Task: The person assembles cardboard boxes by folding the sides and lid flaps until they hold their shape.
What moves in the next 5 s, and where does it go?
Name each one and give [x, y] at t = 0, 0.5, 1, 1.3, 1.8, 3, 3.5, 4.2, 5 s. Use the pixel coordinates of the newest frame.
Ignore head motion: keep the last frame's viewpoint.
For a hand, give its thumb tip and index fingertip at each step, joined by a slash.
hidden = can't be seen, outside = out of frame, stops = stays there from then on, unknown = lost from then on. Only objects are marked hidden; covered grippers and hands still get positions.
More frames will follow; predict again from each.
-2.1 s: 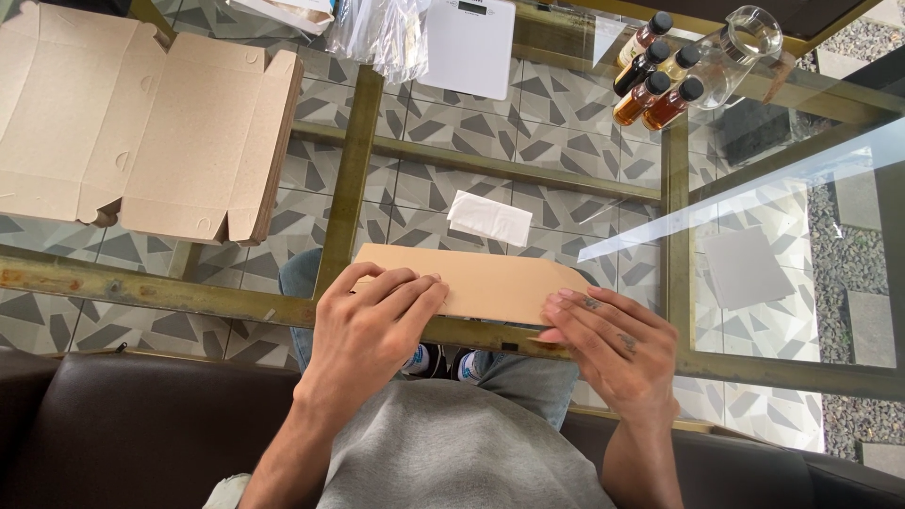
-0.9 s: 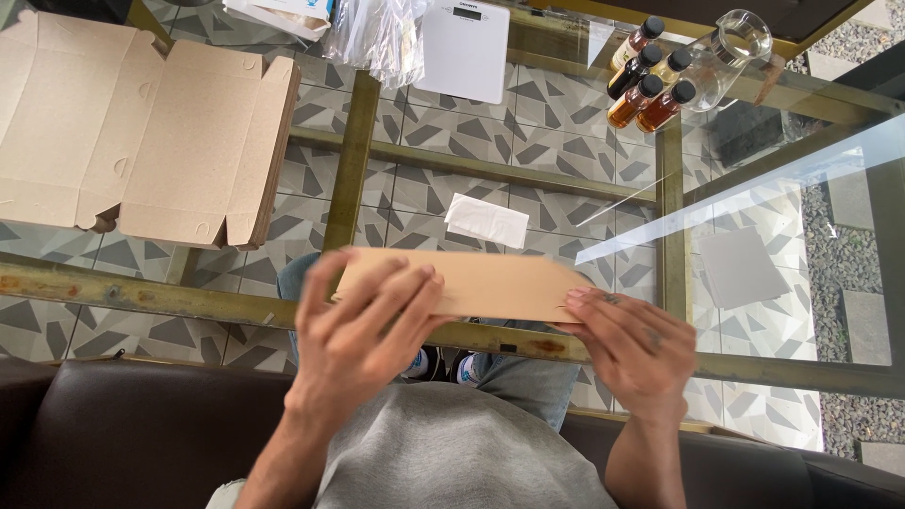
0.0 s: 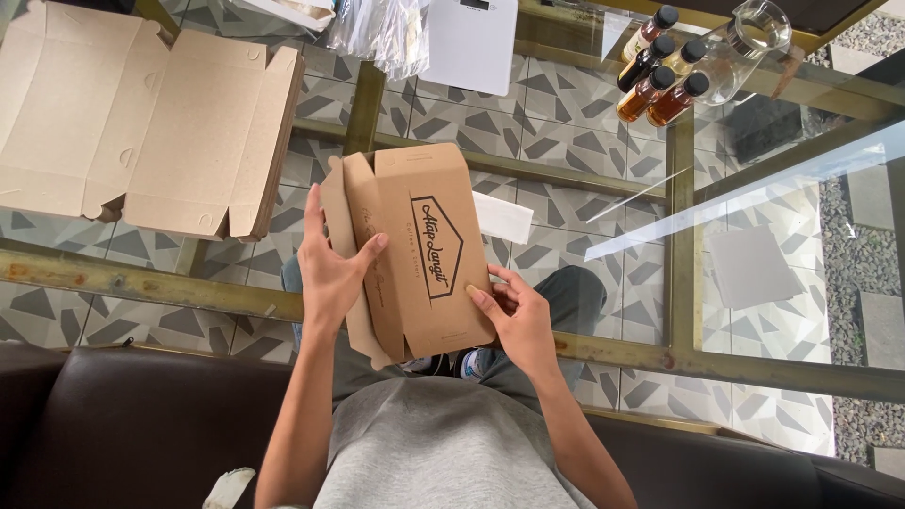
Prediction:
brown cardboard box with printed logo: [417, 252] [414, 251] [401, 249] [401, 242] [394, 241] stops
folded white paper napkin: [502, 218] [502, 218] [502, 218] [480, 224] [469, 254] [465, 250] [464, 243] stops
left hand: [383, 240]/[312, 188] [383, 226]/[374, 185] [454, 277]/[429, 233] [476, 339]/[426, 265] [433, 305]/[416, 264] [449, 299]/[452, 254] [447, 295]/[450, 252] stops
right hand: [471, 291]/[485, 266] [461, 296]/[474, 272] [494, 244]/[504, 214] [479, 253]/[496, 224] [465, 312]/[473, 286] [437, 344]/[459, 277] [420, 343]/[459, 273] [415, 343]/[461, 273] [418, 346]/[460, 281]

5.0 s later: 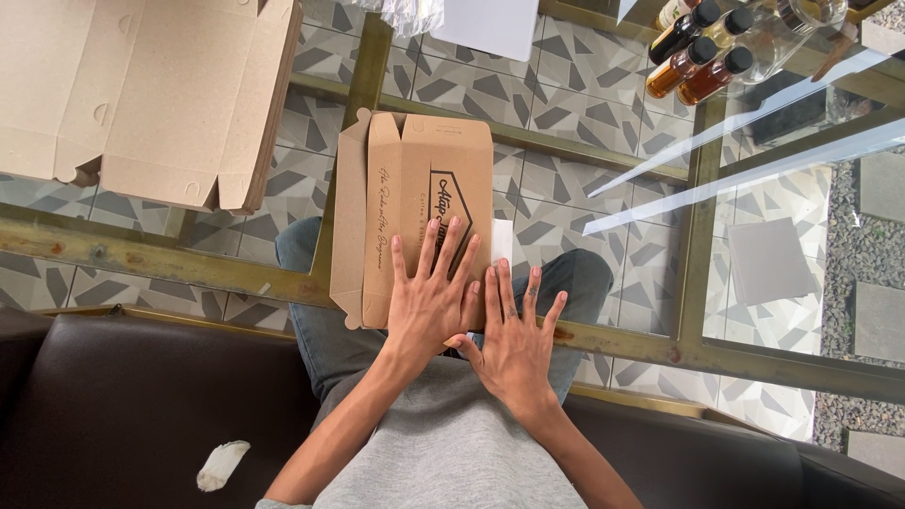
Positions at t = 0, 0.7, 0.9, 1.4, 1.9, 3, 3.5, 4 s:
folded white paper napkin: [502, 242] [500, 234] [500, 232] [502, 231] hidden hidden hidden [502, 222]
left hand: [473, 284]/[478, 239] [473, 283]/[477, 237] [474, 284]/[477, 237] [475, 284]/[479, 236] [475, 281]/[479, 233] [468, 283]/[478, 232] [471, 284]/[479, 233] [494, 332]/[481, 241]
right hand: [444, 339]/[488, 271] [446, 320]/[489, 250] [445, 318]/[488, 250] [446, 316]/[491, 248] [446, 283]/[489, 221] [445, 253]/[491, 198] [451, 251]/[491, 198] [463, 282]/[503, 217]

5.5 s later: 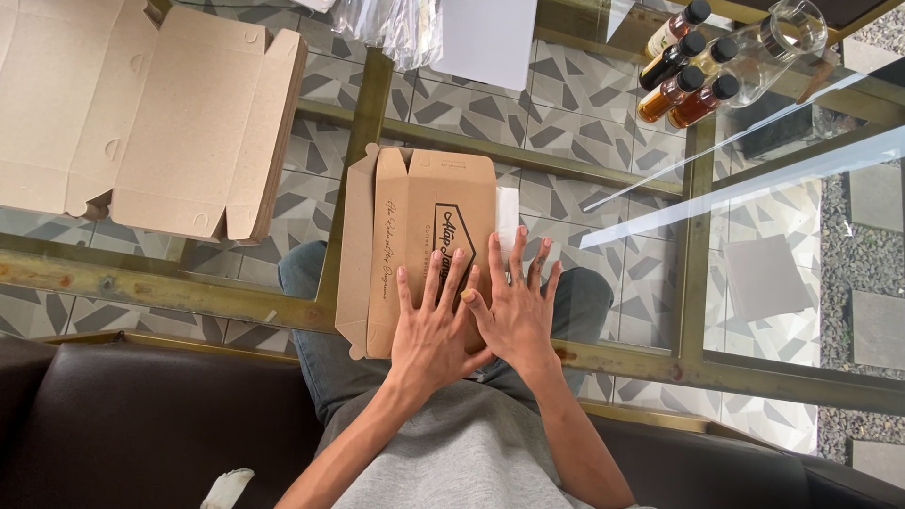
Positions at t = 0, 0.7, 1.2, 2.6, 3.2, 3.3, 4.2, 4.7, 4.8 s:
folded white paper napkin: [508, 215] [512, 204] [512, 212] [507, 213] [506, 203] [506, 204] [496, 200] [499, 205] [502, 213]
right hand: [456, 292]/[494, 237] [461, 283]/[493, 236] [451, 273]/[495, 219] [455, 247]/[493, 205] [459, 243]/[493, 204] [459, 243]/[493, 203] [457, 224]/[492, 191] [461, 225]/[493, 192] [463, 228]/[495, 192]

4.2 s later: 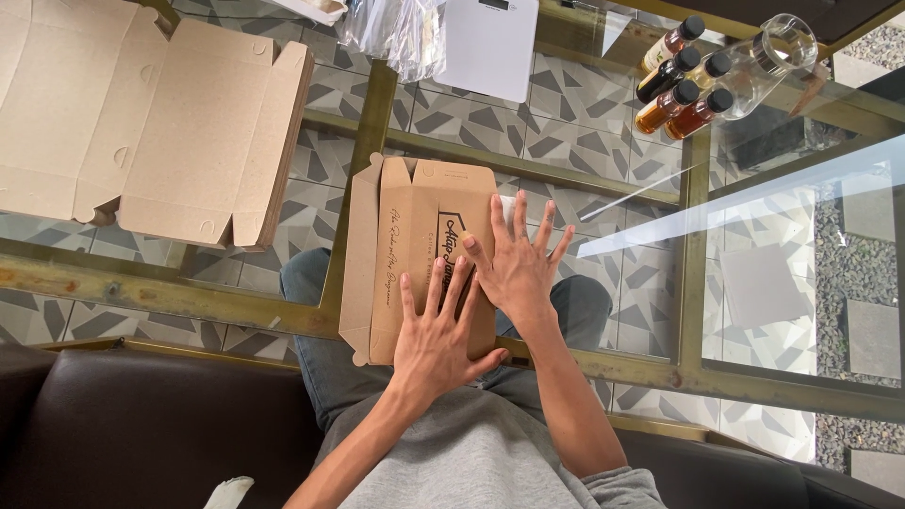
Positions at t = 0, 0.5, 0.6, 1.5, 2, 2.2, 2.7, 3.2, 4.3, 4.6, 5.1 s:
brown cardboard box with printed logo: [423, 262] [423, 262] [423, 264] [425, 279] [404, 293] [439, 302] [478, 283] [499, 265] [479, 288] [480, 271] [506, 206]
folded white paper napkin: [508, 211] [510, 215] [513, 224] [516, 278] [516, 278] [516, 278] hidden hidden hidden hidden hidden
left hand: [507, 353]/[478, 280] [507, 354]/[479, 281] [506, 356]/[479, 282] [413, 340]/[364, 296] [462, 378]/[447, 346] [529, 441]/[555, 428] [552, 470]/[565, 463] [553, 468]/[560, 467] [386, 271]/[381, 281] [382, 248]/[380, 246] [434, 150]/[425, 159]
right hand: [462, 233]/[496, 201] [466, 235]/[497, 202] [468, 237]/[500, 201] [481, 301]/[482, 303] [510, 289]/[481, 300] [527, 285]/[529, 323] [551, 285]/[545, 304] [581, 290]/[567, 292] [653, 311]/[595, 275] [673, 323]/[604, 273] [585, 307]/[614, 273]

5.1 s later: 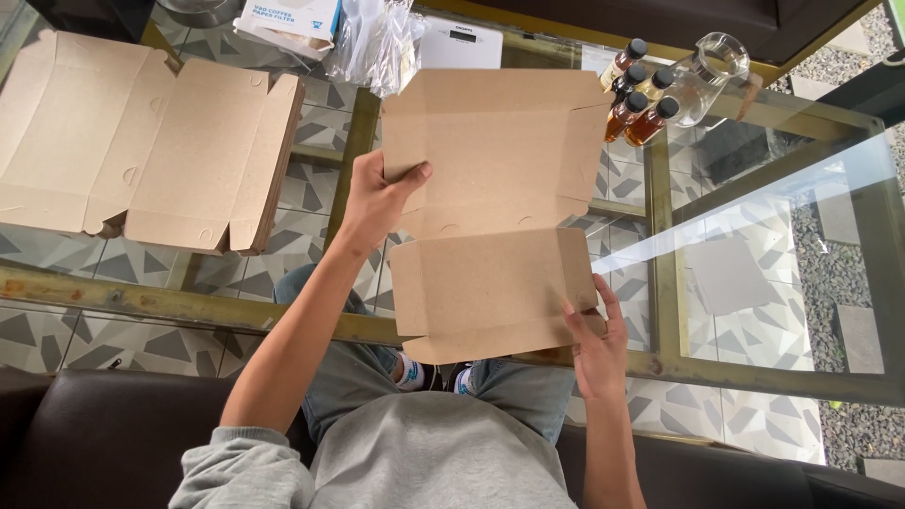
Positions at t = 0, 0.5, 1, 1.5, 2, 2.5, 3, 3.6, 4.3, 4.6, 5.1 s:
brown cardboard box with printed logo: [492, 219] [298, 308] [425, 279] [394, 276] [414, 267] [410, 223] [495, 185] [505, 201] [502, 223] stops
folded white paper napkin: hidden [504, 250] hidden hidden hidden [530, 147] hidden hidden [508, 112] stops
left hand: [425, 173]/[417, 180] [190, 325]/[187, 305] [345, 234]/[334, 212] [313, 239]/[301, 216] [328, 216]/[317, 193] [322, 175]/[309, 152] [444, 131]/[438, 122] [452, 166]/[449, 137] [442, 166]/[433, 158] [449, 157]/[451, 151] [437, 163]/[429, 160]
right hand: [572, 309]/[597, 278] [489, 319]/[488, 277] [500, 264]/[488, 243] [505, 219]/[496, 220] [511, 196]/[508, 165] [518, 160]/[518, 138] [558, 159]/[564, 146] [547, 187]/[565, 147] [556, 195]/[565, 162] [556, 180]/[557, 170] [603, 155]/[644, 104]

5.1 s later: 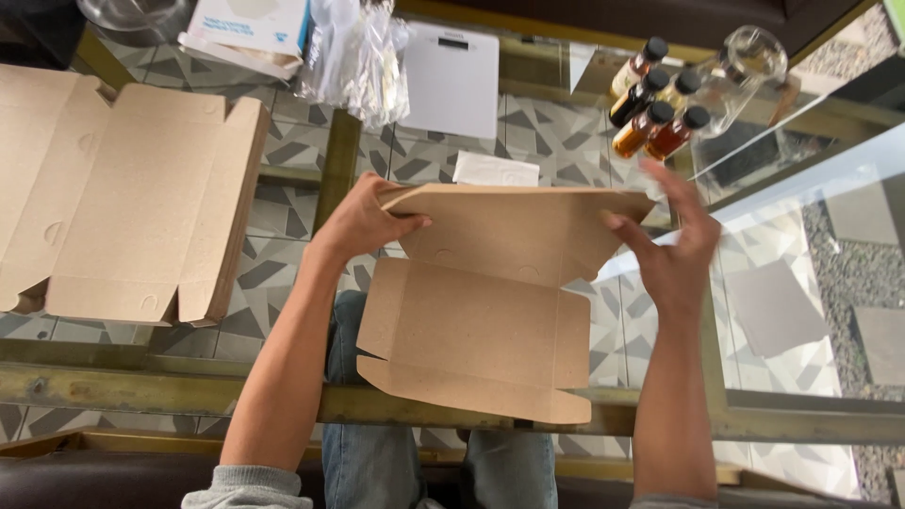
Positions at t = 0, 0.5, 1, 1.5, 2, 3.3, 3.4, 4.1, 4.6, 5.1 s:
brown cardboard box with printed logo: [488, 294] [480, 284] [491, 290] [493, 288] [495, 270] [501, 275] [501, 275] [498, 279] [495, 279] [499, 268]
left hand: [416, 223]/[408, 219] [417, 217]/[405, 202] [492, 286]/[494, 244] [504, 273]/[493, 230] [506, 272]/[497, 226] [511, 273]/[500, 227] [510, 273]/[501, 227] [509, 271]/[495, 223] [516, 287]/[440, 207] [518, 290]/[437, 209]
right hand: [600, 219]/[645, 163] [544, 194]/[536, 188] [545, 205]/[534, 206] [534, 222]/[523, 221] [474, 168]/[513, 194] [466, 168]/[493, 201] [466, 172]/[490, 199] [452, 184]/[481, 202] [465, 184]/[502, 217] [465, 145]/[511, 203]

